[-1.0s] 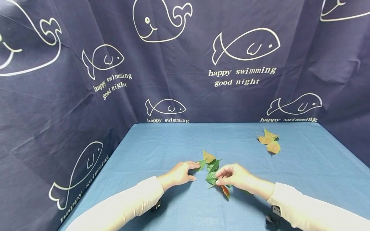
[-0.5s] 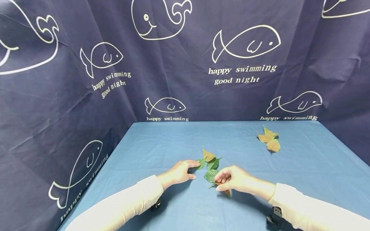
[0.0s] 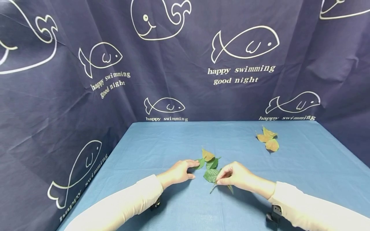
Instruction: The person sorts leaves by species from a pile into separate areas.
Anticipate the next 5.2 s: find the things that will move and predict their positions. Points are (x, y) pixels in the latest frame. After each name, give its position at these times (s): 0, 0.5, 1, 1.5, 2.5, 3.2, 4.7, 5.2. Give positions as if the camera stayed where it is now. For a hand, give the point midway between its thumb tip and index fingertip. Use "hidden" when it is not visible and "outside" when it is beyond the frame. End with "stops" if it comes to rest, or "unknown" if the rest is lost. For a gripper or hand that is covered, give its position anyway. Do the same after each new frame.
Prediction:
yellow-orange leaf: (230, 187) (230, 186) (226, 182) (229, 176) (243, 160) (258, 145) (274, 129) (277, 131)
right hand: (221, 183) (223, 182) (227, 176) (230, 169) (245, 156) (260, 142) (282, 128) (286, 131)

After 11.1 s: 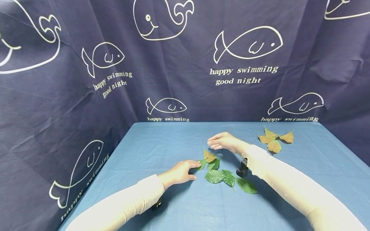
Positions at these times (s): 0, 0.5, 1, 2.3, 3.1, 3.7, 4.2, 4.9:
yellow-orange leaf: (209, 157) (209, 157) (210, 158) (212, 145) (215, 140) (227, 137) (238, 137) (255, 133)
right hand: (212, 142) (208, 145) (207, 150) (217, 139) (224, 134) (236, 132) (249, 134) (268, 131)

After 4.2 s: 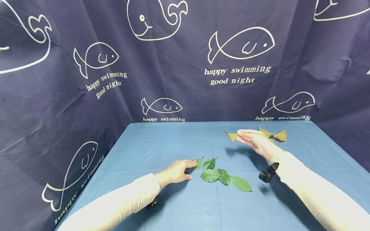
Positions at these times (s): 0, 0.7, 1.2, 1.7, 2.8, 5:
yellow-orange leaf: (232, 137) (249, 132) (266, 132) (278, 135) (283, 145) (282, 145)
right hand: (243, 133) (261, 130) (279, 131) (290, 135) (299, 146) (299, 133)

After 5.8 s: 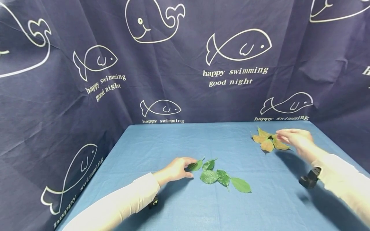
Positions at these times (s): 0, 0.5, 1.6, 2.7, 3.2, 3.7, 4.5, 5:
smooth light green leaf: (241, 185) (241, 185) (241, 185) (240, 185) (241, 185) (237, 167) (229, 151) (228, 142)
right hand: (282, 132) (266, 140) (242, 177) (244, 186) (245, 183) (242, 165) (234, 148) (234, 141)

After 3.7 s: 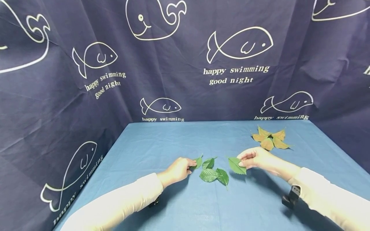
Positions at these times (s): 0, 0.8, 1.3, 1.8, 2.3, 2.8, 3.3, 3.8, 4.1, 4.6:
smooth light green leaf: (237, 166) (229, 149) (228, 141) (229, 132) (228, 130) (230, 131) stops
right hand: (242, 163) (234, 147) (234, 139) (236, 131) (236, 130) (238, 130) (240, 128) (238, 128) (234, 132) (220, 139)

